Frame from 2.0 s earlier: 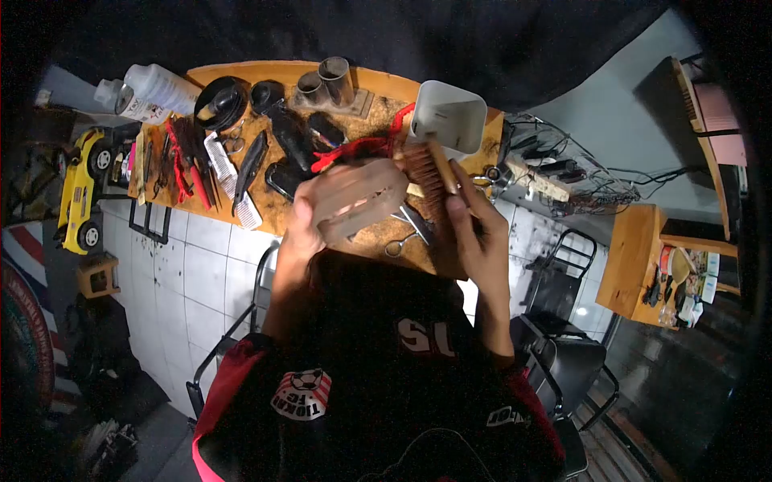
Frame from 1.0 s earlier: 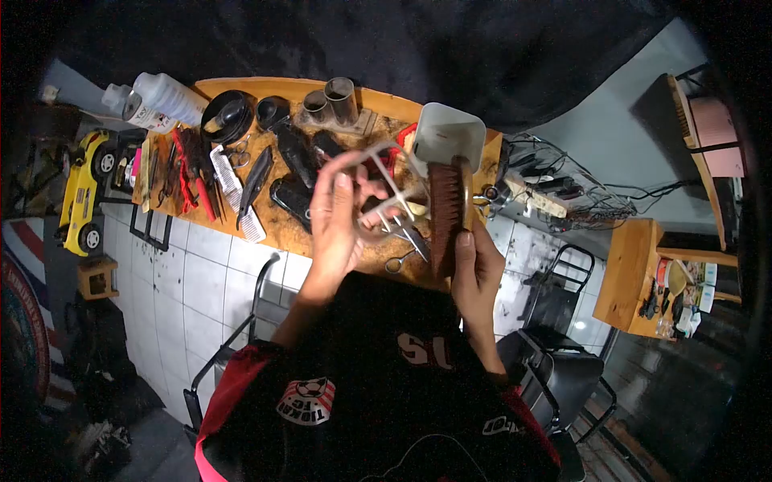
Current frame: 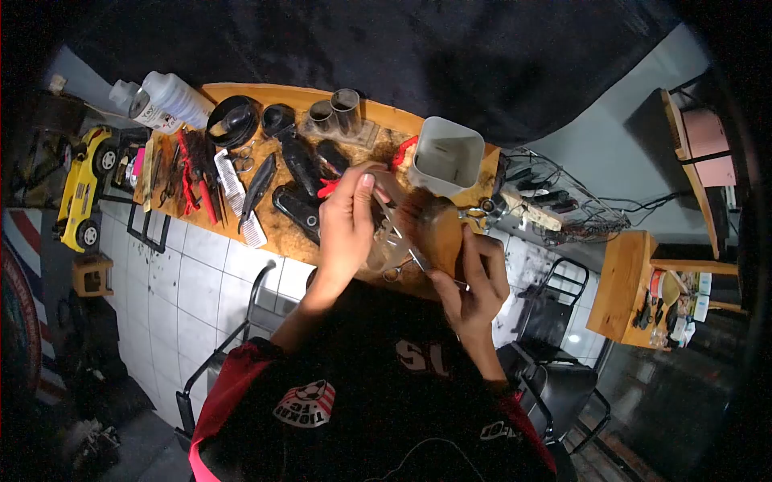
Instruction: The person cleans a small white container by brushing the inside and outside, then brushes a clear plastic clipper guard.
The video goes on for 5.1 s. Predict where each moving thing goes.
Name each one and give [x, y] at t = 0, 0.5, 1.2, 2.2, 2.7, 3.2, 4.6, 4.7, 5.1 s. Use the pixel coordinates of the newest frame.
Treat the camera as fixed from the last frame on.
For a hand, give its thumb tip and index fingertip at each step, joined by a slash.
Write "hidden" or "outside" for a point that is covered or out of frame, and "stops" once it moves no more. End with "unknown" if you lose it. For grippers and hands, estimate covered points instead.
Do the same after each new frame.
translucent plastic divider insert: [388, 227] [374, 192] [361, 190] [398, 251] [369, 232] [391, 245] [394, 230] [389, 225] [386, 224]
wooden hair brush: [442, 239] [419, 247] [438, 230] [457, 241] [450, 246] [450, 236] [436, 233] [434, 240] [427, 236]
left hand: [366, 174]/[381, 174] [363, 179]/[367, 157] [312, 170]/[361, 153] [380, 213]/[425, 224] [333, 194]/[399, 186] [397, 229]/[417, 211] [386, 199]/[403, 185] [373, 195]/[393, 179] [379, 205]/[390, 172]
right hand: [418, 279]/[450, 232] [413, 285]/[441, 238] [419, 274]/[456, 227] [451, 274]/[479, 235] [456, 267]/[469, 235] [457, 264]/[472, 229] [434, 262]/[457, 228] [437, 267]/[456, 231] [427, 267]/[446, 231]

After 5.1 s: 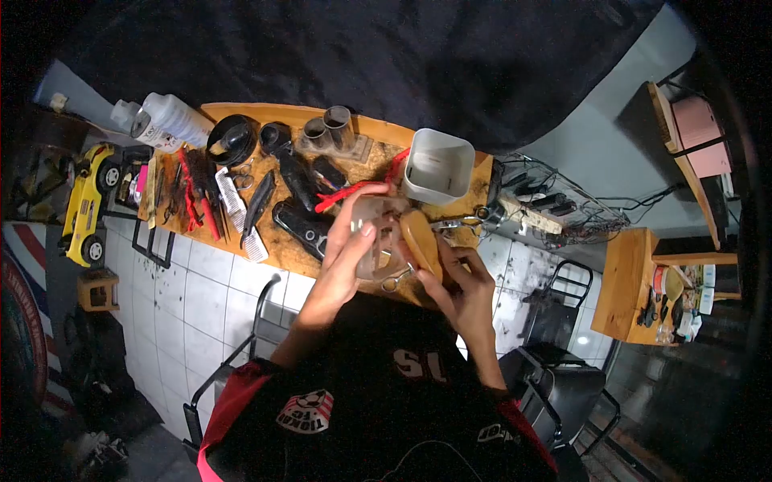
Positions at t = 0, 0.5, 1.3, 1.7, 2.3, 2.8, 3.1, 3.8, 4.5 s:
translucent plastic divider insert: [378, 236] [392, 246] [384, 226] [372, 223] [380, 234] [382, 232] [380, 232] [391, 237] [393, 226]
wooden hair brush: [421, 246] [422, 240] [428, 255] [417, 264] [425, 236] [416, 255] [402, 271] [425, 237] [430, 253]
left hand: [369, 219]/[381, 186] [376, 228]/[396, 194] [351, 199]/[385, 183] [338, 196]/[374, 180] [364, 205]/[393, 192] [374, 216]/[393, 185] [364, 213]/[389, 185] [404, 252]/[395, 201] [410, 267]/[380, 185]
right hand: [422, 277]/[439, 240] [422, 268]/[441, 233] [432, 284]/[445, 244] [425, 292]/[431, 249] [428, 269]/[444, 228] [423, 281]/[435, 241] [416, 290]/[417, 255] [445, 245]/[440, 218] [448, 254]/[433, 234]

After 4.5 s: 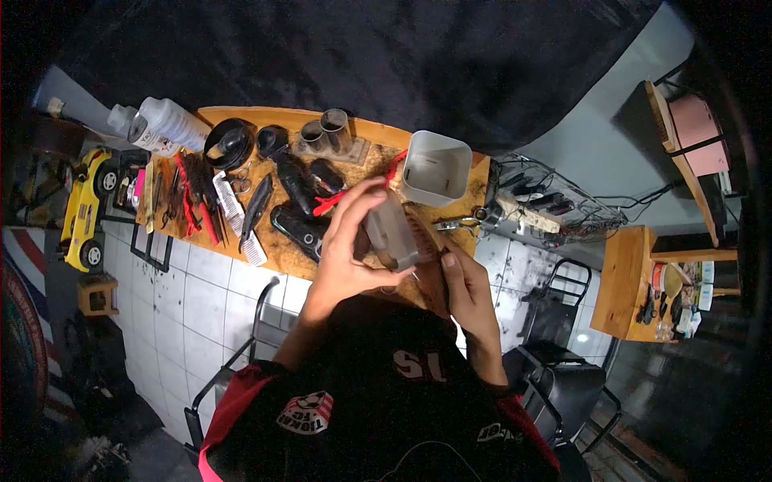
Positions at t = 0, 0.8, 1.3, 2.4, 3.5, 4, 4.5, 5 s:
translucent plastic divider insert: [391, 229] [381, 223] [386, 234] [368, 223] [364, 220] [354, 233] [374, 226] [365, 224]
wooden hair brush: [428, 255] [426, 244] [408, 245] [402, 248] [418, 264] [411, 254] [426, 261] [423, 266]
left hand: [408, 269]/[378, 189] [356, 217]/[383, 177] [356, 213]/[388, 182] [358, 228]/[373, 182] [383, 256]/[356, 192] [342, 248]/[349, 192] [392, 264]/[369, 186] [381, 261]/[357, 187]
right hand: [447, 256]/[432, 237] [432, 265]/[442, 228] [415, 274]/[423, 234] [409, 273]/[411, 236] [437, 272]/[428, 250] [428, 270]/[425, 240] [441, 261]/[430, 249] [437, 269]/[429, 256]

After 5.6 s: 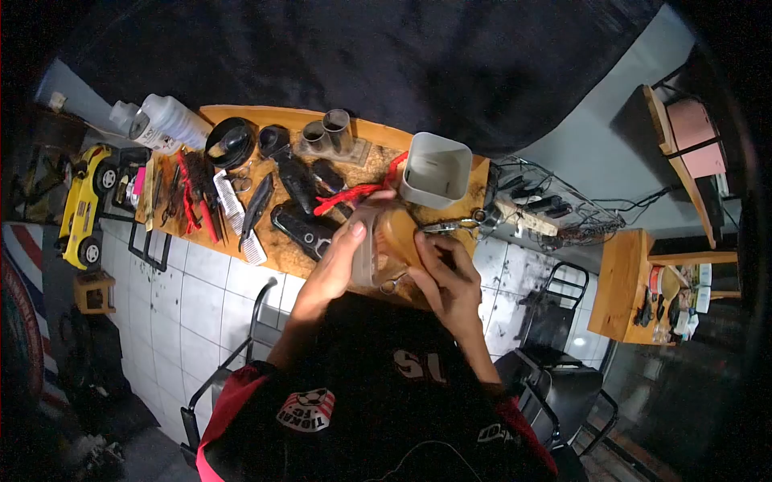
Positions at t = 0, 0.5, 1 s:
translucent plastic divider insert: [372, 245] [371, 245] [393, 260]
wooden hair brush: [405, 241] [409, 240] [434, 254]
left hand: [360, 221]/[385, 195] [354, 214]/[385, 194] [389, 301]/[404, 210]
right hand: [411, 273]/[419, 237] [413, 277]/[424, 239] [444, 283]/[454, 243]

